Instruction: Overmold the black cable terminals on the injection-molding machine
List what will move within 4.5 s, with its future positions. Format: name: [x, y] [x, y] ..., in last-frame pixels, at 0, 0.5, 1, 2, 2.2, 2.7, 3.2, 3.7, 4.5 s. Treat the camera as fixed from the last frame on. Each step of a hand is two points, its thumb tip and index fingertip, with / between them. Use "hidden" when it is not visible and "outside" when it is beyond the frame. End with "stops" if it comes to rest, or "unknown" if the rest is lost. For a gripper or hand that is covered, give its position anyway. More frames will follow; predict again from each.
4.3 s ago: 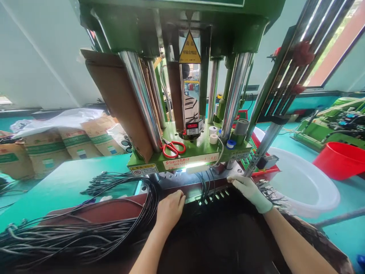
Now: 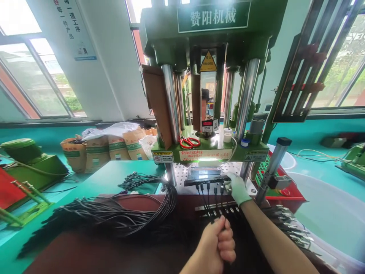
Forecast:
metal terminal fixture bar: [206, 181] [212, 188] [211, 190] [213, 213] stops
metal terminal fixture bar: [217, 206] [217, 206] [217, 206] [217, 206] [217, 206] [217, 206] [217, 206] [217, 206] [220, 213]
bunch of black cables with molded plugs: [216, 213] [112, 176] [140, 178] hidden hidden hidden hidden hidden hidden
left hand: [223, 214]/[224, 227] [107, 167]/[112, 172] unknown
right hand: [227, 174]/[226, 175] [234, 181]/[234, 181] [236, 193]/[234, 191] [224, 188]/[223, 183] [223, 189]/[222, 184] [220, 190]/[220, 185] unknown

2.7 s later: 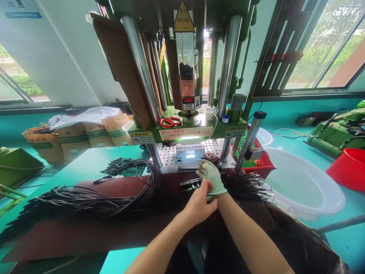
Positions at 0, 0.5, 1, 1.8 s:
metal terminal fixture bar: [193, 187] [193, 187] [193, 187] [202, 184]
left hand: [214, 196]/[215, 192] [210, 175]/[204, 179] [218, 193]/[216, 195] [212, 213]/[203, 217]

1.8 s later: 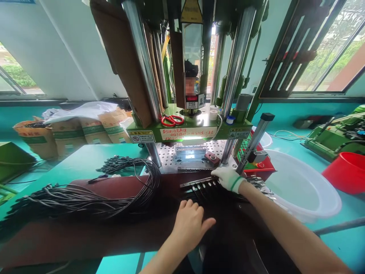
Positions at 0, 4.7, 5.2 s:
set of black cables with metal terminals: [204, 199] [196, 163] [196, 158]
left hand: [214, 218]/[204, 221] [193, 148]/[196, 147] [193, 155]/[191, 150]
right hand: [219, 178]/[212, 176] [190, 149]/[192, 146] [195, 153]/[197, 153]

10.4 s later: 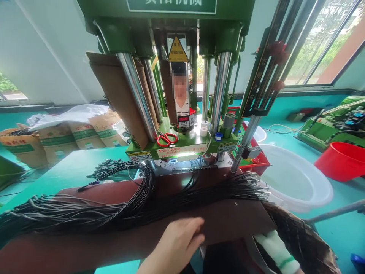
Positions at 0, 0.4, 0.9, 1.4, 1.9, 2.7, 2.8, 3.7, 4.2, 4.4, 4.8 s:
bunch of black cables with metal terminals: hidden hidden hidden [222, 194] [219, 193] [225, 205] [226, 206] [258, 228] [252, 216] [250, 220] [225, 227]
left hand: [200, 235]/[204, 222] [216, 198]/[212, 191] [219, 186]/[214, 191] [216, 199]/[214, 196] [214, 196]/[213, 196] [208, 229]/[203, 241] [214, 243]/[206, 249] [212, 196]/[211, 198] [214, 220]/[216, 225] [220, 254]/[217, 254] [229, 230]/[235, 244]
right hand: [255, 230]/[252, 225] [258, 231]/[256, 224] [260, 230]/[257, 215] [268, 240]/[260, 231] [267, 249]/[258, 245] [245, 188]/[234, 176] [244, 191]/[232, 182] [261, 217]/[254, 210] [262, 202]/[253, 189] [252, 207]/[242, 204] [243, 206]/[224, 188]

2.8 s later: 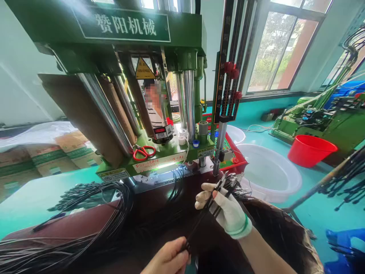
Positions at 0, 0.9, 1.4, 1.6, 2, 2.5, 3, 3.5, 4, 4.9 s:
metal terminal fixture bar: hidden hidden hidden hidden hidden hidden hidden [180, 179] [199, 189] [203, 190]
bunch of black cables with metal terminals: [203, 211] [235, 226] [229, 215] [226, 219] [206, 232] [208, 230] [205, 235] [183, 216] [185, 219] [201, 214]
left hand: [194, 252]/[188, 262] [195, 203]/[194, 205] [197, 228]/[199, 233] [201, 263]/[199, 264] [209, 235]/[216, 248] [208, 223]/[220, 236] [208, 211]/[217, 225] [187, 207]/[189, 216] [190, 211]/[189, 219] [207, 210]/[206, 218]
right hand: [216, 192]/[206, 186] [238, 215]/[231, 209] [236, 200]/[229, 189] [225, 207]/[216, 205] [217, 207]/[201, 194] [204, 214]/[187, 203] [200, 217]/[184, 208] [197, 176]/[192, 173] [208, 203]/[207, 201] [214, 205]/[209, 204]

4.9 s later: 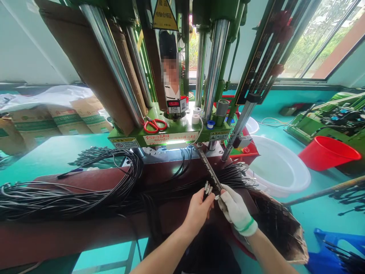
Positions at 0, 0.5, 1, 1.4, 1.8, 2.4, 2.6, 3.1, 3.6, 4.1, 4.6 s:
metal terminal fixture bar: [212, 173] [211, 174] [209, 176] [211, 176] [210, 177] [211, 178] [213, 178] [206, 182] [207, 184] stops
bunch of black cables with metal terminals: [207, 194] [205, 192] [205, 192] [202, 190] [202, 190] [199, 190] [197, 192] [199, 196] [200, 199] [200, 200] [198, 202]
left hand: [214, 192]/[211, 198] [216, 192]/[208, 197] [213, 187]/[209, 196] [211, 185]/[205, 190] [214, 189]/[206, 195] [203, 180]/[203, 188] [199, 178]/[198, 186] [206, 184]/[200, 192] [196, 179]/[194, 186] [198, 182]/[195, 187] [188, 179]/[189, 192]

